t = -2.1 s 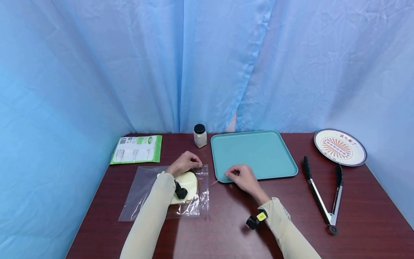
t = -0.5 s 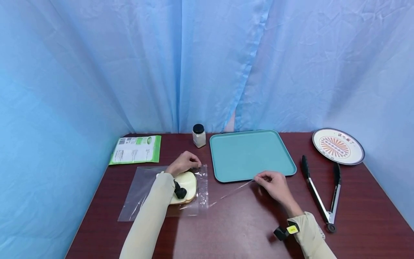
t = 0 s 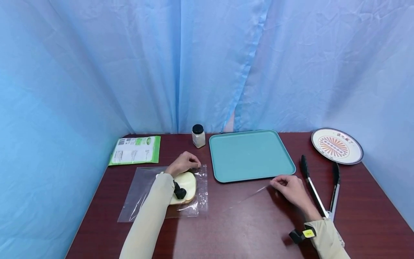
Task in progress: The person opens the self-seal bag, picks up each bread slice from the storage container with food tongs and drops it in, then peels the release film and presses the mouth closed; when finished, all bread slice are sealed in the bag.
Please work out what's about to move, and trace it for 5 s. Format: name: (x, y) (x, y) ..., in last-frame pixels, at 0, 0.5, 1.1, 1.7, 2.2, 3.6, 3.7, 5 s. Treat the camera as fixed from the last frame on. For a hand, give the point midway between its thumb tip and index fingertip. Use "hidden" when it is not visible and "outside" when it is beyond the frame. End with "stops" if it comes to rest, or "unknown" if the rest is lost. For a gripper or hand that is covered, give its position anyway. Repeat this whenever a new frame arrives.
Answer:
clear self-seal bag with bread slices: (166, 193) (166, 193) (165, 193) (166, 193) (166, 193) (170, 198) (171, 199) (178, 204)
thin release film strip: (249, 196) (260, 197) (261, 195) (264, 192) stops
left hand: (204, 165) (204, 165) (204, 165) (203, 163) (192, 161) (179, 176) (177, 178) (168, 201)
right hand: (274, 181) (285, 183) (287, 183) (282, 178) (233, 194) (200, 218) (202, 214) (200, 186)

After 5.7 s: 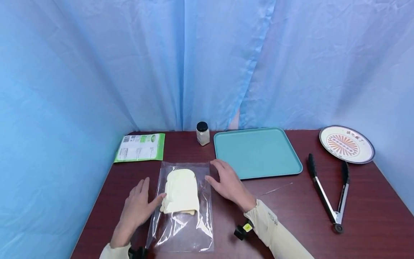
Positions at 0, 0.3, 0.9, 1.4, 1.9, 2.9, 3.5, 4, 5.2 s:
clear self-seal bag with bread slices: (182, 204) (182, 204) (182, 204) (182, 203) (183, 188) (182, 177) (174, 207) (182, 205) (184, 202)
left hand: (159, 184) (158, 176) (163, 180) (165, 180) (157, 172) (151, 175) (134, 194) (162, 183) (167, 171)
right hand: (211, 169) (215, 175) (209, 173) (210, 173) (210, 163) (218, 161) (217, 182) (212, 175) (212, 167)

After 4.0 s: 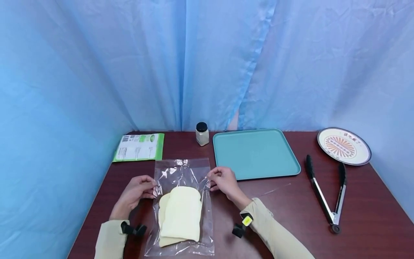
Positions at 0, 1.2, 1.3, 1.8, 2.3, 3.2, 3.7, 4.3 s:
left hand: (161, 183) (167, 171) (167, 171) (167, 170) (167, 168) (166, 167) stops
right hand: (211, 175) (212, 168) (212, 167) (212, 166) (212, 166) (212, 163) (213, 164) (213, 167)

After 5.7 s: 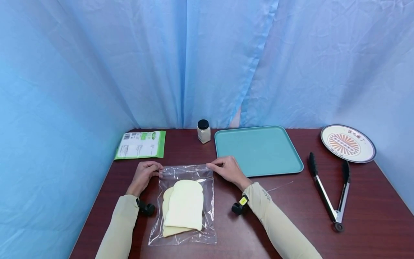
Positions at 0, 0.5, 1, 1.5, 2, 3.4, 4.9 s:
left hand: (166, 165) (170, 165) (168, 165) (169, 167) (177, 163) (171, 172) (160, 167)
right hand: (211, 165) (211, 164) (213, 165) (212, 164) (202, 161) (210, 170) (216, 171)

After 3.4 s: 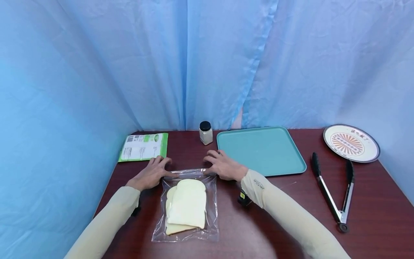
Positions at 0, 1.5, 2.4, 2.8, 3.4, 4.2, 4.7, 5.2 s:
left hand: (174, 173) (163, 169) (151, 146) (150, 153) (170, 169) (176, 173) (176, 171) (174, 170)
right hand: (212, 171) (219, 172) (256, 148) (292, 160) (304, 171) (297, 173) stops

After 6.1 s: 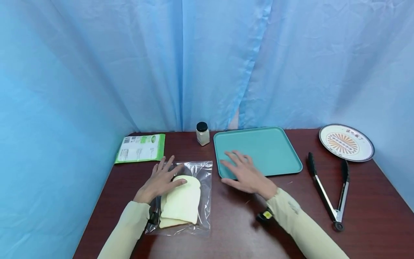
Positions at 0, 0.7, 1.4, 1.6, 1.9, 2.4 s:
right hand: (225, 170) (194, 170) (196, 173) (200, 172) (205, 171) (210, 172)

